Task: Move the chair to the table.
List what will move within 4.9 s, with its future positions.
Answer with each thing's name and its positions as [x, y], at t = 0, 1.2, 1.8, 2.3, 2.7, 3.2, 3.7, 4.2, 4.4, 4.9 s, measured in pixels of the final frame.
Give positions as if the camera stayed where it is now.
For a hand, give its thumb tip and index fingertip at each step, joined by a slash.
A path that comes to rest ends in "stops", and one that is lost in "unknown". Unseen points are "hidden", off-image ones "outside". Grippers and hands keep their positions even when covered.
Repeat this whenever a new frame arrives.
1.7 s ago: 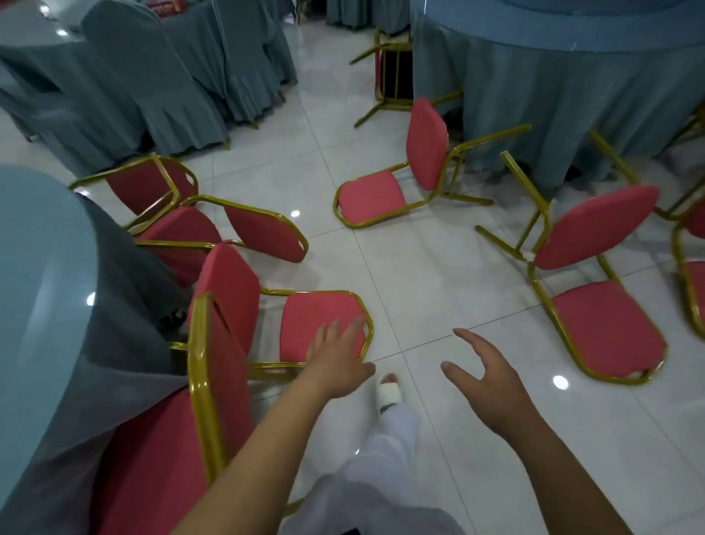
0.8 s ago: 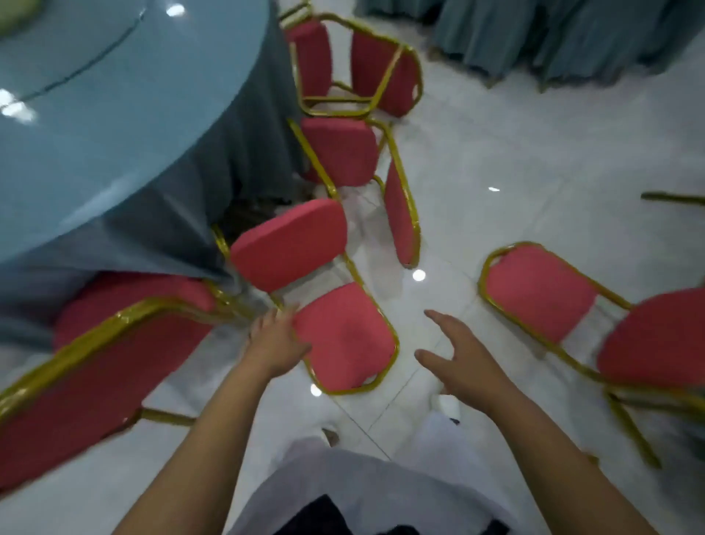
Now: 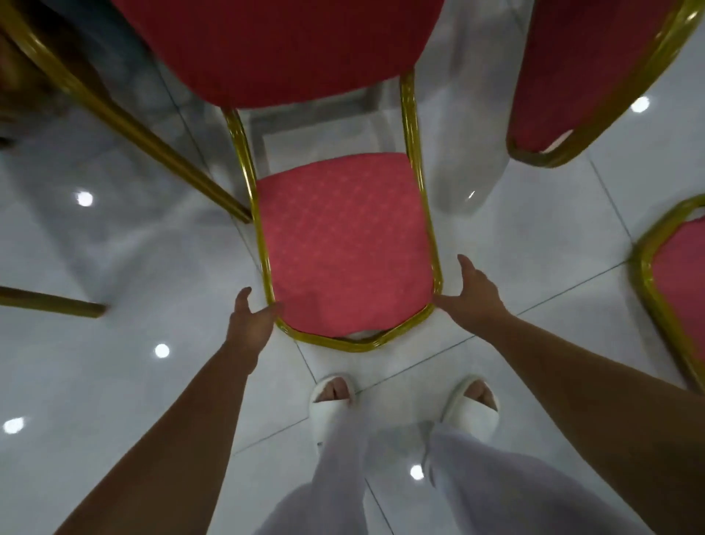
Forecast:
red chair with gold frame: [314, 94] outside outside outside stops

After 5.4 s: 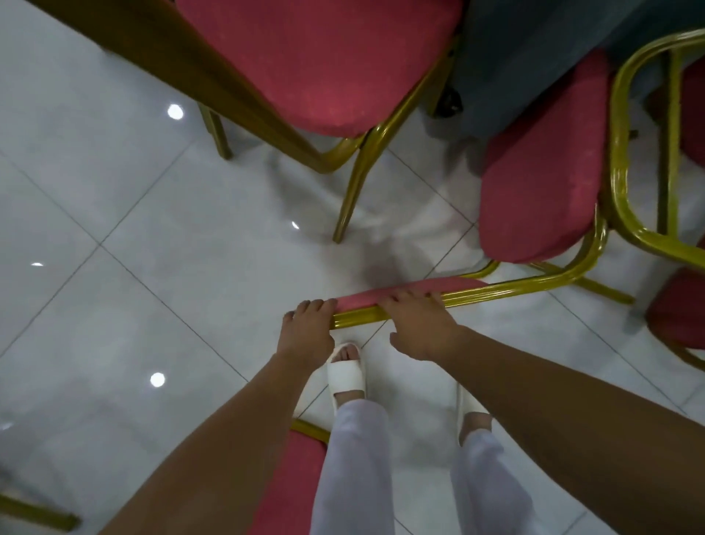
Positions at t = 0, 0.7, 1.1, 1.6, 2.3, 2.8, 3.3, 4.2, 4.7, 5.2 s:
red chair with gold frame: [542, 176] [607, 190] outside [704, 219] [581, 151] stops
left hand: [324, 333]/[333, 299] outside/[408, 519] unknown
right hand: [393, 333]/[381, 300] [502, 486]/[449, 434] unknown

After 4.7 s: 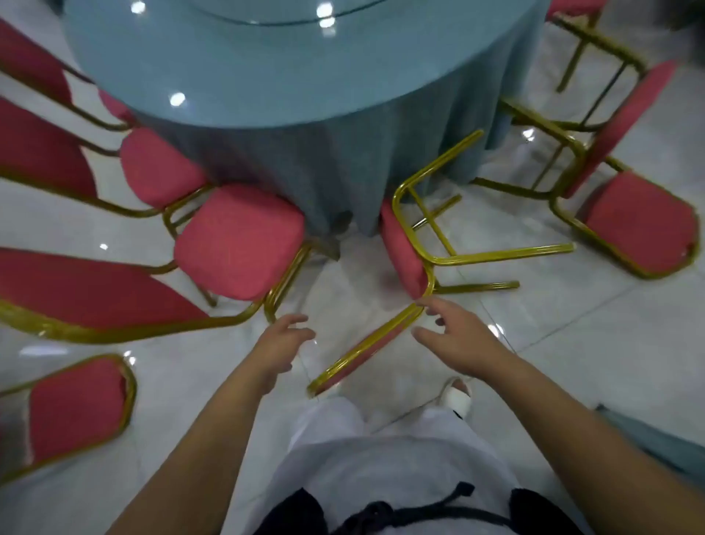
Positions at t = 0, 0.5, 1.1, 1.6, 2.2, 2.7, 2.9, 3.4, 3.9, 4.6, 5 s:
red chair with gold frame: [404, 254] [404, 254] [405, 259] [417, 228] [435, 233] [445, 218] stops
left hand: [312, 331]/[310, 319] [273, 400]/[275, 399] [306, 387]/[316, 396] [315, 379]/[311, 379] [412, 335]/[396, 319] [680, 317]/[673, 313] outside outside outside outside outside
right hand: [412, 328]/[413, 302] [325, 365]/[322, 349] [332, 381]/[324, 377] [345, 364]/[325, 366] [504, 327]/[463, 298] [687, 300]/[679, 270] outside outside outside outside outside

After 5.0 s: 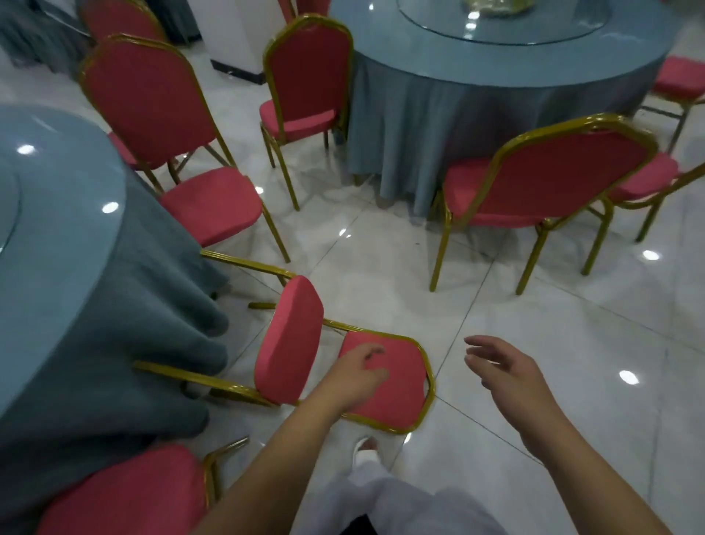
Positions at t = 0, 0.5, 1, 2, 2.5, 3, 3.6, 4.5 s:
red chair with gold frame: [290, 340] [290, 340] [290, 340] [306, 353] [312, 338] [311, 320] [311, 320] hidden
left hand: [384, 368]/[386, 347] [355, 362]/[352, 355] [430, 416]/[424, 424] [394, 435]/[396, 441] [404, 447]/[401, 436] [391, 411]/[356, 423] outside unknown
right hand: [467, 354]/[463, 339] [436, 296]/[424, 290] [465, 334]/[461, 329] [422, 348]/[424, 345] [453, 288]/[452, 285] [416, 299]/[393, 286] [490, 526]/[439, 526] unknown

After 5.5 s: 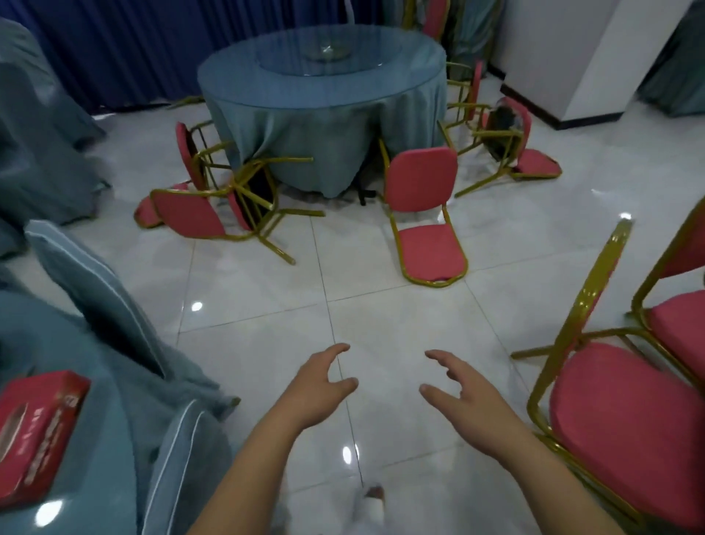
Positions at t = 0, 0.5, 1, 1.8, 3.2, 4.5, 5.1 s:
red chair with gold frame: [248, 204] [248, 204] [248, 204] [248, 204] [255, 200] [269, 182] [314, 213]
left hand: [356, 375]/[348, 341] [318, 230]/[312, 218] [232, 190]/[224, 185] [132, 152]/[130, 153] [156, 197]/[162, 199] [176, 98]/[188, 101] [148, 98]/[154, 95]
right hand: [420, 382]/[425, 349] [365, 209]/[367, 198] [271, 156]/[271, 151] [164, 118]/[166, 117] [184, 198]/[185, 199] [207, 155]/[228, 154] [148, 87]/[159, 82]

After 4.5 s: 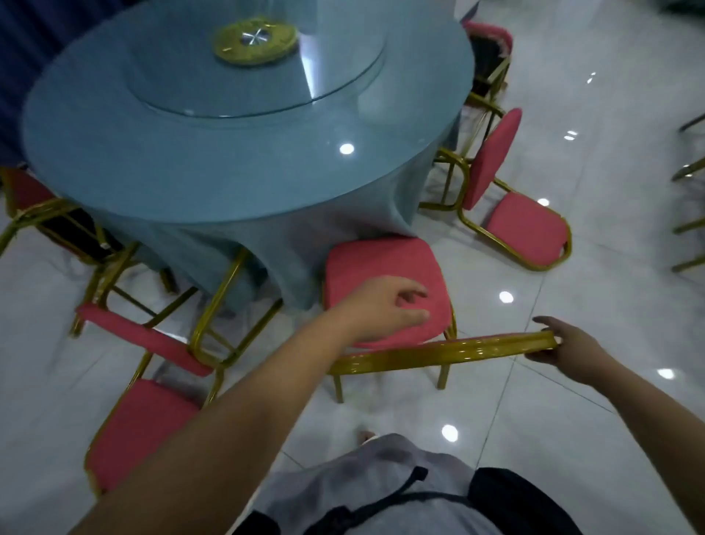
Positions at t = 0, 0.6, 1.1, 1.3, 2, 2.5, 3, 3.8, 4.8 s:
red chair with gold frame: [388, 292] [405, 278] stops
red chair with gold frame: [149, 342] [149, 342] [149, 342] [149, 342] [149, 342] [149, 342] [149, 342] [138, 338] [46, 396]
left hand: [429, 317]/[429, 295] [217, 354]/[218, 335] outside outside outside outside [59, 485]/[61, 477] outside outside
right hand: [525, 364]/[532, 328] [276, 343]/[265, 302] outside outside outside outside [131, 484]/[160, 486] [74, 526]/outside outside

